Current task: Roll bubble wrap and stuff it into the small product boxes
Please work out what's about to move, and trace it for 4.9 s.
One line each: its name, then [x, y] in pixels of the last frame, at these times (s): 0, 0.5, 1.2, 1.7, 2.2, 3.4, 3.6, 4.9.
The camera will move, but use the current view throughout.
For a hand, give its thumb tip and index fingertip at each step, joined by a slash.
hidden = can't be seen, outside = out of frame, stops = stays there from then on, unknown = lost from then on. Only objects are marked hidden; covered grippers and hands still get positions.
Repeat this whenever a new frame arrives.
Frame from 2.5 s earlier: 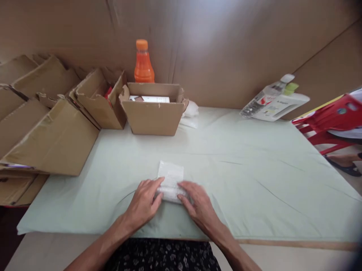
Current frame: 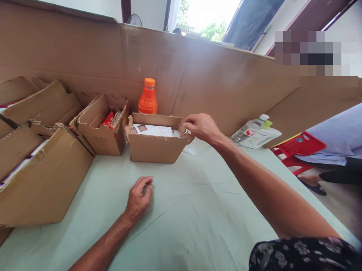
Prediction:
cardboard box with white carton: [158, 139] [170, 146] [188, 189] [302, 199] hidden [292, 159] stops
cardboard box with red and white snack packets: [103, 126] [103, 126] [103, 126] [103, 126] [103, 126] [120, 151] [125, 175] hidden
left hand: [147, 184]/[151, 178] [154, 164]/[146, 150] [165, 206]/[149, 186] [202, 213]/[205, 197] [201, 213]/[208, 208] [101, 175]/[106, 158] [84, 219]/[55, 206] unknown
right hand: [189, 127]/[186, 129] [193, 160]/[192, 155] [219, 241]/[225, 184] [302, 226]/[316, 216] unknown

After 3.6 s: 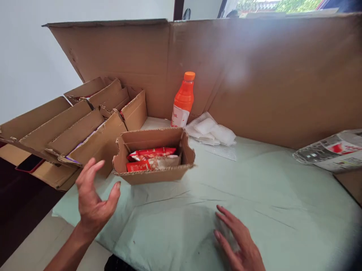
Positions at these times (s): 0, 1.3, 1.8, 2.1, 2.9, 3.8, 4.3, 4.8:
cardboard box with red and white snack packets: [153, 157] hidden [191, 160] [199, 163] [184, 133] stops
bubble wrap strip: hidden [230, 110] [248, 218] [254, 227] [254, 227] [216, 225] [211, 214] [206, 219]
right hand: [216, 232]/[214, 212] [243, 109]/[238, 106] [246, 269]/[236, 250] [217, 200]/[218, 181] [231, 198]/[229, 189] outside/[248, 258] outside/[211, 256] outside/[218, 256]

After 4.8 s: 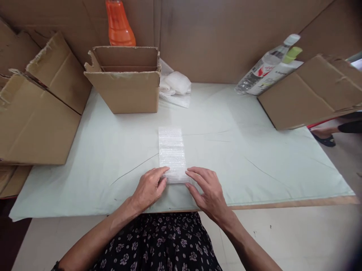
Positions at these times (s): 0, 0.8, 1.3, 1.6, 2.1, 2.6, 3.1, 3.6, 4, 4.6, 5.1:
cardboard box with red and white snack packets: [127, 81] [127, 81] [127, 81] [127, 81] [127, 81] [128, 76] [124, 71] [135, 86] [127, 133] [216, 145] [287, 155]
bubble wrap strip: [172, 156] [172, 160] [172, 160] [164, 174] [177, 151] [149, 47] [142, 77] [138, 96] [138, 96] [138, 96] hidden
left hand: [165, 177]/[171, 169] [166, 179]/[166, 165] [161, 168]/[156, 153] [161, 172]/[154, 154] [117, 98]/[115, 77] [111, 96]/[118, 94] [107, 93]/[101, 77] [120, 109]/[110, 97] [102, 158]/[88, 147] [134, 157]/[125, 145] [188, 165]/[184, 147]
right hand: [188, 181]/[182, 175] [179, 181]/[175, 174] [178, 174]/[174, 168] [172, 178]/[171, 166] [179, 149]/[180, 149] [152, 50]/[154, 49] [137, 75]/[134, 78] [162, 103]/[161, 96] [164, 150]/[163, 137] unknown

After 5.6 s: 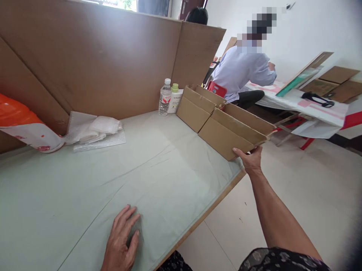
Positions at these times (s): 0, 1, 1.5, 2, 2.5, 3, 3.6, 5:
cardboard box with red and white snack packets: [233, 133] hidden hidden [197, 133] stops
cardboard box with purple tissue packs: hidden hidden outside outside [66, 170] [80, 166] [68, 169] [24, 147]
bubble wrap strip: hidden hidden hidden hidden hidden [71, 130] [75, 107] [130, 172]
right hand: [233, 146]/[250, 140] [126, 228]/[120, 220] [100, 240]/[86, 227] [88, 251]/[80, 212] [121, 154]/[113, 152] [67, 124]/[72, 126] [85, 101]/[89, 104] [76, 153]/[80, 147]

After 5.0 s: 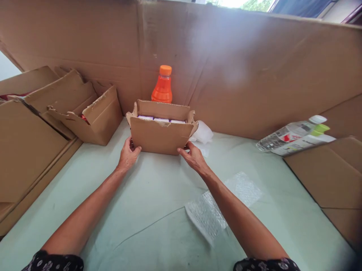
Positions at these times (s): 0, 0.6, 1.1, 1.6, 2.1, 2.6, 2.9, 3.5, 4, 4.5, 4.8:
bubble wrap strip: [223, 205] [214, 213] [188, 221] [188, 218] [194, 224] [162, 214] [157, 213] [161, 215] [172, 128] [162, 119] [162, 119]
left hand: [139, 146]/[134, 136] [176, 227]/[186, 231] [150, 221]/[161, 216] [138, 203]/[144, 196] [138, 215]/[138, 203] [142, 211]/[144, 192] [137, 211]/[138, 190] [134, 209]/[131, 210] [132, 131]/[129, 130] [142, 119]/[146, 117] [148, 111]/[149, 112]
right hand: [178, 149]/[179, 144] [244, 196]/[244, 193] [178, 228]/[171, 212] [245, 223]/[241, 213] [237, 226]/[240, 215] [175, 226]/[171, 211] [174, 218]/[169, 209] [184, 213]/[186, 210] [200, 131]/[203, 119] [180, 123]/[177, 123] [175, 115]/[176, 118]

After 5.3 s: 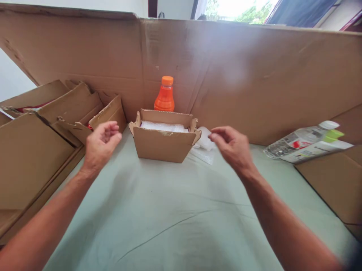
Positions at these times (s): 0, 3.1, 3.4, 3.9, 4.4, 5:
cardboard box with red snack packets: [99, 120] [99, 120] [146, 195] [152, 148] [154, 137] [157, 138]
bubble wrap strip: hidden [207, 137] [207, 137] [207, 137] [207, 137] [225, 148]
right hand: [204, 134]/[202, 131] [279, 237]/[282, 216] [189, 259]/[193, 232] [179, 182]/[182, 163] [198, 148]/[195, 142] [261, 143]/[252, 141]

